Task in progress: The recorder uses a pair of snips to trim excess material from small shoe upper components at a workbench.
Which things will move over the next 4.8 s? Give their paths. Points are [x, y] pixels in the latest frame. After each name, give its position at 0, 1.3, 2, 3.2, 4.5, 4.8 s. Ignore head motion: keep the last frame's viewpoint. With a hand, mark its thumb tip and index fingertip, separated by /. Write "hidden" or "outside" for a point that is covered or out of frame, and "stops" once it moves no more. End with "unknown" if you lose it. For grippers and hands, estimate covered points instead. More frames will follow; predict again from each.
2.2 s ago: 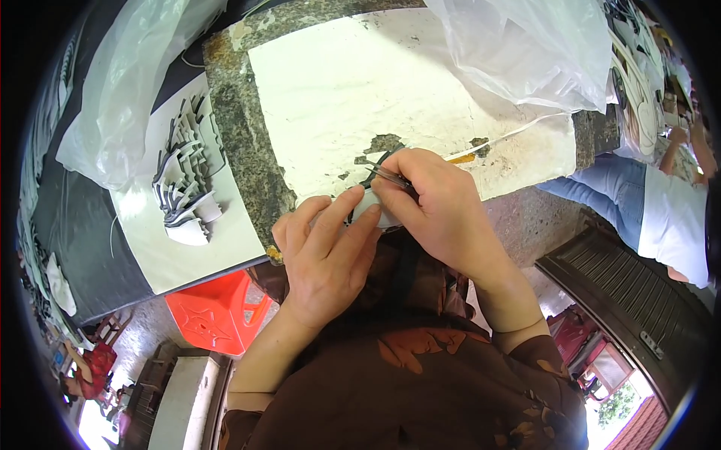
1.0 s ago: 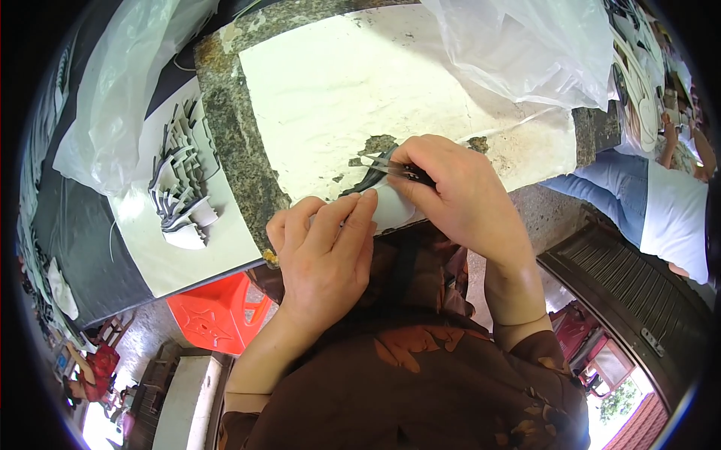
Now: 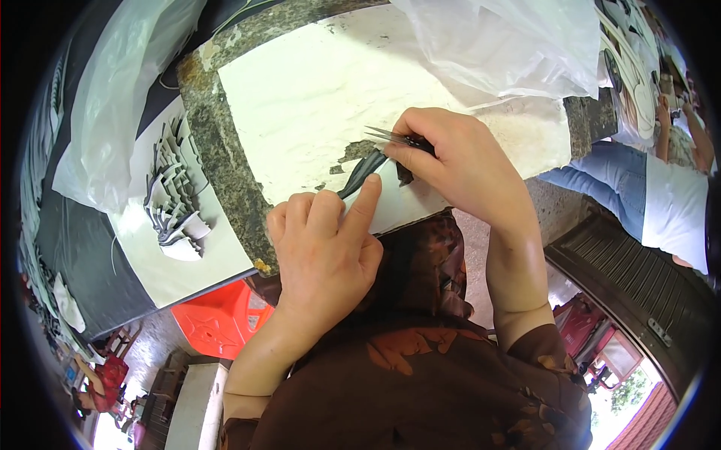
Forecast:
black metal thread snips: [403, 139] [408, 153] [450, 169] [456, 198] [420, 180] hidden
pale shoe upper piece with dark trim: [385, 197] [380, 196] [382, 208] [363, 216] [370, 232] [347, 239]
thin white tape strip: [496, 103] [498, 115] [528, 126] [543, 123] [529, 124] [531, 128]
left hand: [358, 233]/[376, 182] [349, 228]/[360, 170] [368, 226]/[358, 204] [367, 203]/[366, 186] [387, 206]/[384, 196] [363, 187]/[366, 194]
right hand: [394, 148]/[404, 140] [402, 156]/[406, 148] [403, 190]/[406, 179] [431, 215]/[435, 199] [417, 191]/[417, 181] [459, 232]/[450, 197]

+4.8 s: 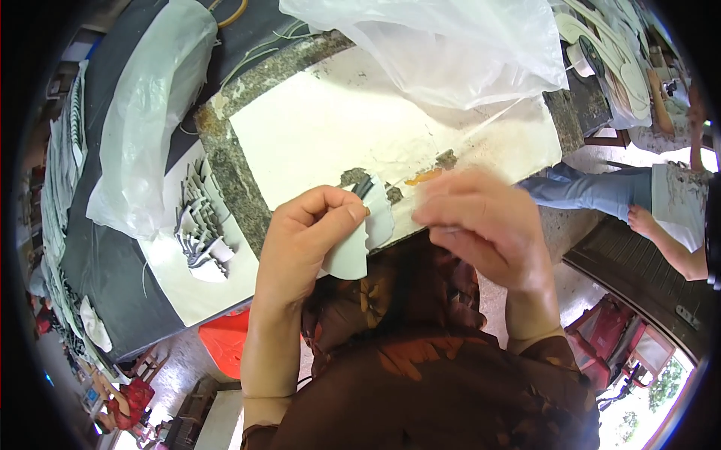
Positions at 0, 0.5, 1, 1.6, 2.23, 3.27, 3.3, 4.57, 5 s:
pale shoe upper piece with dark trim: [347, 250] [355, 241] [307, 252] [359, 261] [324, 270] [229, 244] [230, 244] hidden [213, 257]
thin white tape strip: [484, 127] [500, 115] [493, 100] [476, 134] hidden hidden hidden [551, 100] [551, 100]
stack of black and white shoe pieces: [203, 222] [203, 222] [203, 222] [203, 222] [203, 222] [216, 217] [216, 216] [203, 220] [203, 220]
left hand: [357, 204]/[361, 210] [365, 194]/[369, 191] [312, 214]/[315, 211] [366, 221]/[373, 217] [327, 266]/[319, 242] [239, 260]/[191, 235] [237, 261]/[189, 236] [263, 259]/[231, 219] [365, 240]/[356, 202]
right hand: [431, 230]/[421, 201] [411, 202]/[392, 206] [360, 232]/[351, 235] [388, 216]/[379, 237] [337, 262]/[341, 254] [212, 166]/[215, 163] [214, 169]/[217, 167] [480, 162]/[476, 131] [474, 174]/[468, 167]

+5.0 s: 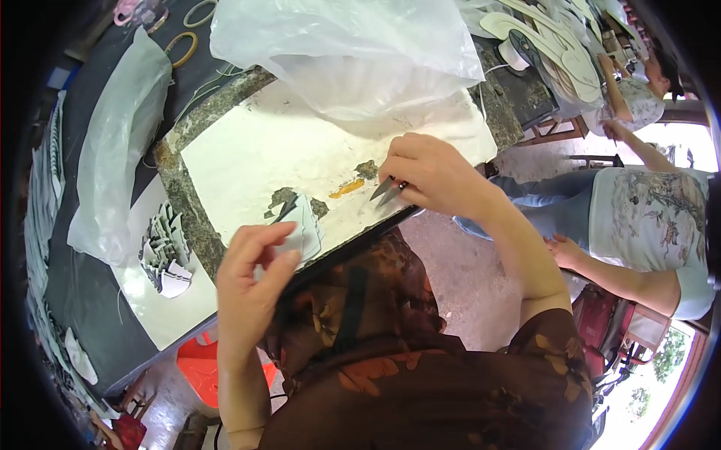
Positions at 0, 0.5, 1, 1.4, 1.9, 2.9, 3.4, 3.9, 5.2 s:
black metal thread snips: [390, 189] [375, 239] [373, 256] [359, 262] [313, 234] [317, 217] [318, 214] [325, 185] [331, 198]
pale shoe upper piece with dark trim: [299, 228] [299, 228] [293, 238] [311, 240] [304, 241] [310, 240] [313, 240] [320, 232] [313, 237]
thin white tape strip: [482, 101] [431, 138] [432, 155] [422, 166] [414, 159] [422, 155] [428, 154] [448, 126] [421, 128]
left hand: [294, 256]/[284, 222] [326, 241]/[322, 237] [278, 267]/[252, 231] [302, 276]/[279, 241] [300, 280]/[294, 258] [296, 272]/[294, 253] [296, 267]/[293, 241] [305, 257]/[304, 231] [311, 228]/[296, 213]
right hand: [398, 184]/[388, 178] [364, 224]/[367, 218] [342, 270]/[342, 264] [328, 282]/[327, 279] [306, 240]/[309, 234] [314, 226]/[319, 219] [315, 224]/[323, 217] [320, 196]/[333, 190] [320, 227]/[321, 221]

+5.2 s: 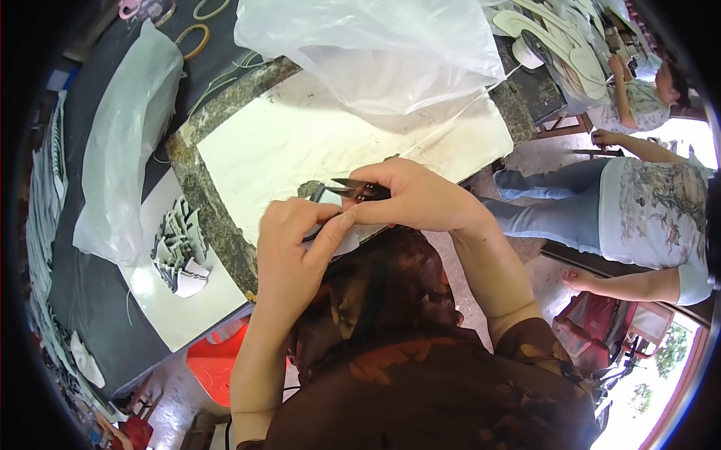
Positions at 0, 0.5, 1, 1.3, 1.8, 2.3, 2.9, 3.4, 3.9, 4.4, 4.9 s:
black metal thread snips: [363, 189] [342, 205] [325, 202] [341, 210] [371, 223] [364, 287] [330, 220] [321, 216] [320, 219] [321, 205] [323, 205]
pale shoe upper piece with dark trim: [341, 228] [314, 260] [326, 254] [337, 239] [251, 266] [186, 286] stops
pale shoe upper piece with dark trim: hidden [341, 221] [341, 221] [341, 221] [341, 221] [341, 221] [345, 235] [338, 239] [340, 241] [348, 235] [350, 234]
thin white tape strip: [448, 121] [436, 118] [416, 131] [416, 137] [416, 140] [427, 163] [421, 134] [419, 133] [422, 131] [424, 128] [423, 124]
left hand: [343, 219]/[327, 203] [317, 218]/[323, 223] [319, 212]/[326, 209] [326, 223]/[332, 221] [209, 269]/[190, 246] [331, 271]/[331, 265] [324, 269]/[323, 247] [321, 268]/[324, 248] [320, 266]/[321, 246] [320, 260]/[318, 238] [325, 255]/[316, 225]
right hand: [352, 218]/[351, 212] [367, 206]/[353, 196] [343, 204]/[338, 198] [356, 194]/[355, 199] [355, 228]/[348, 228] [357, 290]/[338, 283] [329, 239]/[324, 224] [319, 225]/[325, 215] [320, 225]/[325, 214] [326, 210]/[328, 199] [329, 211]/[329, 199]

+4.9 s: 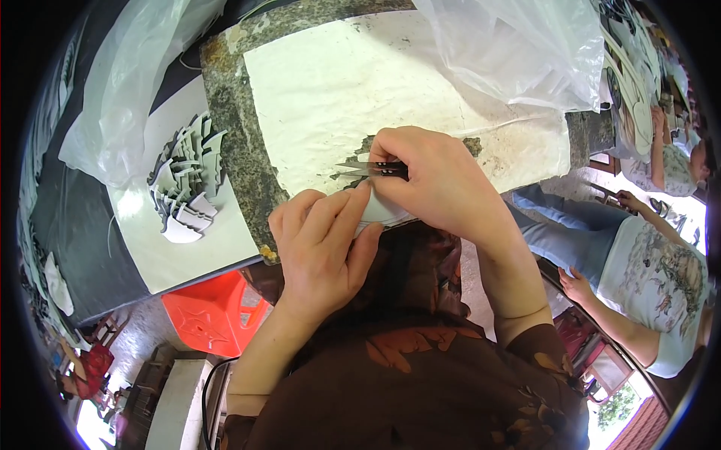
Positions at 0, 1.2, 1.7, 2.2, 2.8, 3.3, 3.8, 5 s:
black metal thread snips: [380, 168] [404, 185] [403, 160] [400, 145] [400, 138] [409, 134] [417, 136] [410, 172]
pale shoe upper piece with dark trim: [381, 202] [385, 201] [390, 198] [391, 192] [393, 192] [393, 192] [389, 190] [357, 231]
thin white tape strip: [518, 121] [521, 120] [523, 120] [512, 107] [519, 108] [521, 111] [521, 112] [526, 128]
left hand: [364, 224]/[367, 189] [363, 222]/[373, 197] [367, 213]/[375, 188] [362, 216]/[381, 183] [362, 219]/[380, 181] [362, 216]/[383, 174] [359, 215]/[370, 171] [375, 189]/[380, 177]
right hand: [385, 176]/[388, 163] [407, 194]/[404, 176] [405, 169]/[406, 161] [406, 153]/[411, 143] [405, 149]/[408, 145] [410, 144]/[416, 141] [409, 148]/[410, 141] [434, 181]/[415, 167]

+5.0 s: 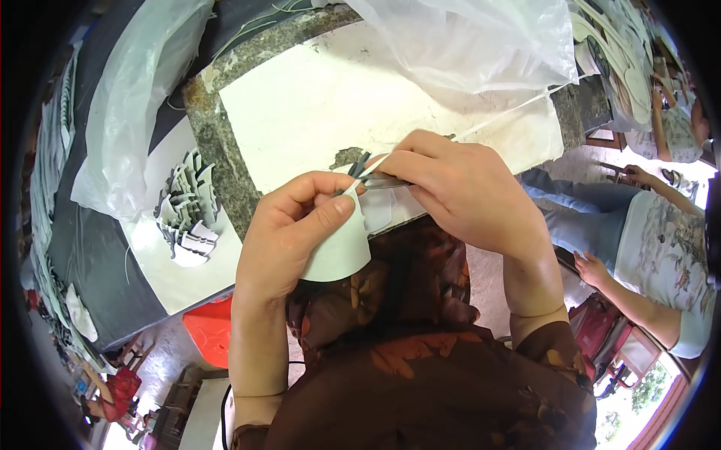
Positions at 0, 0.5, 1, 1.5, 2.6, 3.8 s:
black metal thread snips: [383, 180] [383, 182] hidden hidden [394, 167] [399, 240]
pale shoe upper piece with dark trim: [338, 242] [344, 247] [359, 243] [350, 240] [338, 243] [194, 255]
thin white tape strip: [496, 116] [501, 119] [502, 118] [492, 119] hidden [490, 139]
left hand: [349, 200]/[356, 188] [353, 204]/[360, 189] [365, 202]/[370, 185] [354, 201]/[359, 185] [313, 257]/[311, 259] [346, 270]/[344, 260]
right hand: [409, 185]/[388, 174] [397, 192]/[384, 177] [377, 179]/[376, 196] [370, 191]/[369, 198] [348, 194]/[355, 199] [371, 256]/[369, 244]

